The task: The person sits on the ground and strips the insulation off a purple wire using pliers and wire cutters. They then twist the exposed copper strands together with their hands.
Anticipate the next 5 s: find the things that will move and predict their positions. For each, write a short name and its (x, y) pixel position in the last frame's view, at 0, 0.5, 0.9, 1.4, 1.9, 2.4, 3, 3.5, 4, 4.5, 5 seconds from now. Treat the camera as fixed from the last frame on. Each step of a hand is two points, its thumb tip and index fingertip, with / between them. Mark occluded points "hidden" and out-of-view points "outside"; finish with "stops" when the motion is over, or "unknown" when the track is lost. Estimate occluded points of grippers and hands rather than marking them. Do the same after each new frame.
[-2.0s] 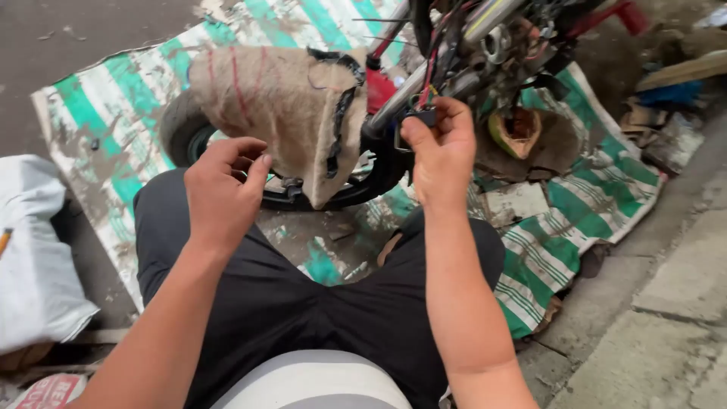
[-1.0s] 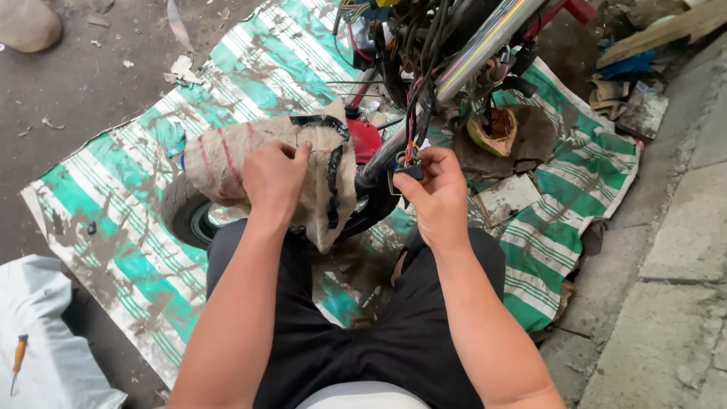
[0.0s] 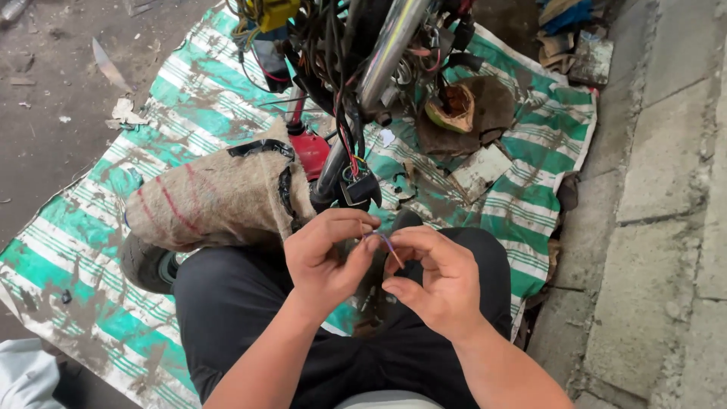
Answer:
short purple wire: (385, 239) (384, 223) (343, 213) (341, 223) (343, 224) (347, 222) (336, 226) (353, 237) (354, 214) (353, 225) (341, 220)
left hand: (378, 235)/(371, 231) (378, 230)/(382, 224) (352, 221)/(355, 214) (355, 235)/(349, 220) (359, 236)/(344, 226) (362, 240)/(350, 213) (357, 235)/(346, 213) (359, 239)/(365, 219) (358, 228)/(355, 217) (362, 239)/(353, 221) (359, 229)/(363, 216)
right hand: (379, 286)/(389, 241) (392, 240)/(389, 246) (368, 231)/(363, 242) (363, 255)/(357, 231) (368, 266)/(370, 226) (381, 235)/(377, 228) (372, 237)/(370, 216) (386, 221)/(382, 224) (386, 228)/(387, 226) (379, 242)/(375, 234) (369, 237)/(367, 234)

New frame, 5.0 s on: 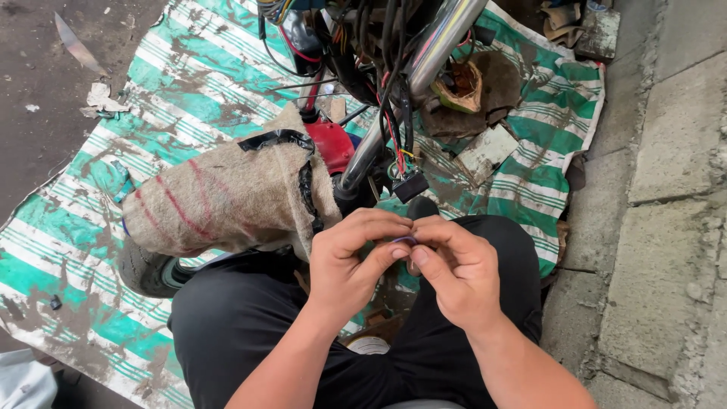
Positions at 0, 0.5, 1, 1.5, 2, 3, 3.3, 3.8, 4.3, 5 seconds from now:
short purple wire: (403, 240) (405, 248) (377, 232) (390, 235) (394, 240) (425, 223) (429, 226) (429, 227) (423, 223) (427, 229)
left hand: (408, 242)/(410, 228) (403, 235)/(407, 239) (368, 213)/(372, 234) (389, 226)/(388, 224) (383, 228)/(389, 225) (396, 236)/(406, 228) (398, 239)/(406, 233) (406, 247)/(402, 224) (412, 249)/(406, 228) (406, 245)/(402, 230)
right hand: (415, 249)/(411, 245) (411, 254)/(403, 260) (417, 252)/(390, 239) (391, 249)/(386, 239) (402, 239)/(389, 242) (428, 233)/(417, 229) (427, 232)/(416, 233) (428, 226)/(419, 237) (424, 219)/(413, 231) (422, 225)/(409, 237)

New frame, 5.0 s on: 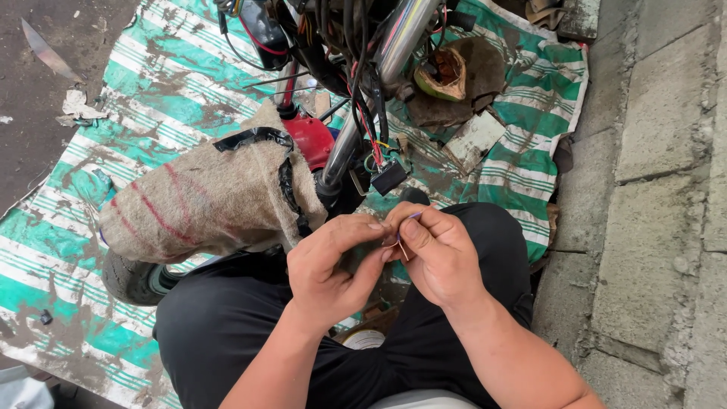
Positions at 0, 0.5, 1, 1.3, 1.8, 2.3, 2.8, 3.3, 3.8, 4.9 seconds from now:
short purple wire: (410, 223) (404, 230) (401, 225) (407, 224) (406, 225) (403, 239) (399, 230) (398, 235) (392, 237) (390, 235)
left hand: (388, 241)/(382, 226) (387, 243)/(383, 234) (394, 237)/(388, 224) (389, 234)/(392, 229) (394, 239)/(398, 234) (397, 252)/(399, 251) (389, 235)/(389, 235) (386, 246)/(387, 244) (387, 247)/(389, 233) (391, 245)/(378, 224)
right hand: (407, 218)/(394, 231) (403, 225)/(393, 234) (399, 224)/(398, 235) (398, 227)/(398, 237) (398, 231)/(397, 228) (406, 243)/(397, 233) (397, 233)/(399, 223) (399, 239)/(397, 226) (394, 241)/(395, 233) (399, 237)/(395, 226)

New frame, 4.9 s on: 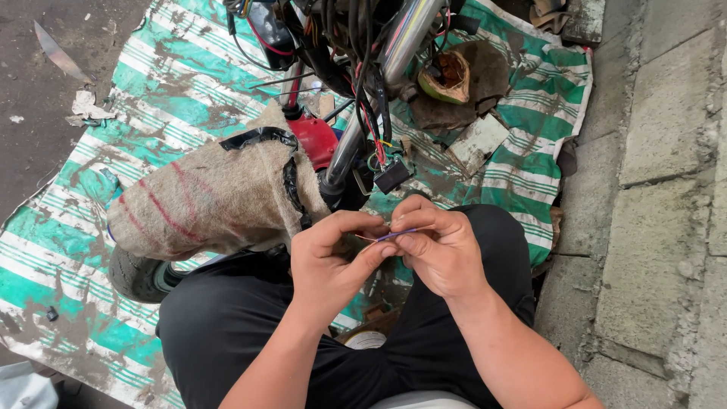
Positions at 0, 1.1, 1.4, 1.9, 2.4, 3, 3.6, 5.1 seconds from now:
short purple wire: (393, 235) (410, 234) (412, 236) (407, 238) (397, 228) (399, 226) (401, 228) (402, 240)
left hand: (394, 245)/(381, 224) (362, 237)/(374, 244) (359, 234)/(374, 240) (369, 232)/(376, 233) (372, 232)/(375, 228) (377, 231)/(378, 229) (362, 233)/(373, 221) (383, 247)/(384, 244)
right hand: (402, 238)/(398, 227) (408, 241)/(413, 233) (408, 243)/(413, 235) (402, 246)/(406, 239) (407, 222)/(401, 222) (408, 222)/(406, 221) (413, 222)/(414, 223) (414, 227)/(412, 233)

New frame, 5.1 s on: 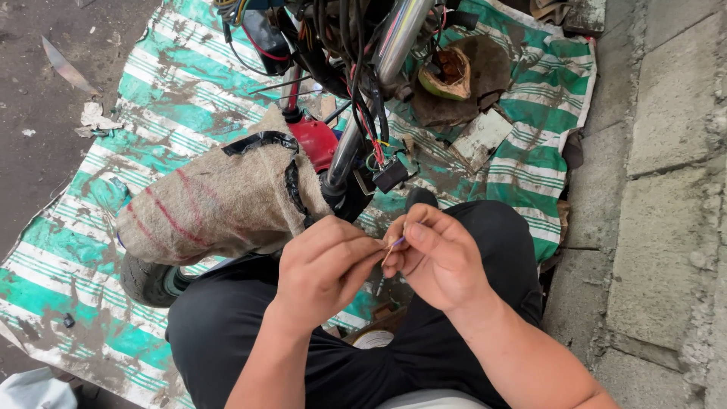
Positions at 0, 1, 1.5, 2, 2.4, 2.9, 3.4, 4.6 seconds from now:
short purple wire: (401, 240) (399, 243) (394, 233) (395, 230) (405, 237) (405, 220) (411, 216) (411, 234)
left hand: (381, 247)/(382, 243) (365, 250)/(371, 256) (378, 240)/(374, 241) (370, 238)/(375, 237) (376, 241)/(383, 243) (378, 226)/(377, 224) (371, 231)/(373, 231) (371, 254)/(371, 233)
right hand: (414, 226)/(413, 232) (397, 243)/(402, 241) (409, 219)/(404, 225) (409, 232)/(396, 215) (392, 256)/(393, 226) (398, 219)/(397, 223) (411, 215)/(409, 217) (402, 242)/(403, 240)

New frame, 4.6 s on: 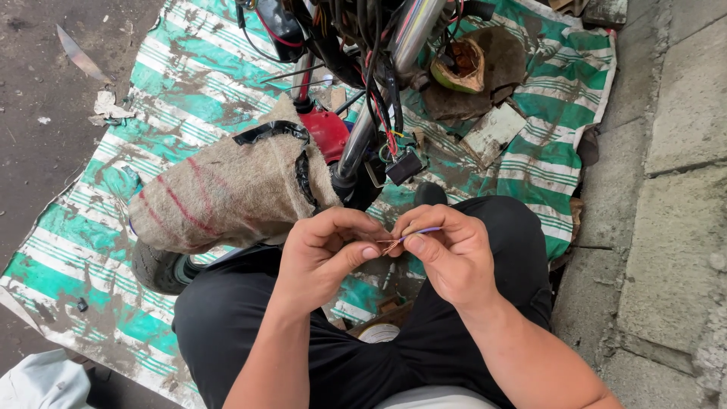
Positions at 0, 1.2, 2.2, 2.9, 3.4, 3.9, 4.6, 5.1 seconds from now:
short purple wire: (419, 231) (418, 238) (421, 235) (430, 227) (456, 236) (399, 275) (258, 373) (294, 303)
left hand: (377, 250)/(377, 229) (384, 242)/(391, 237) (382, 242)/(384, 241) (411, 246)/(417, 214) (443, 264)/(445, 228) (394, 298)/(381, 268) outside outside
right hand: (409, 239)/(410, 236) (408, 241)/(407, 236) (413, 240)/(411, 240) (417, 239)/(416, 237) (453, 250)/(449, 249) (398, 277)/(392, 277) (272, 345)/(261, 345) (298, 308)/(295, 310)

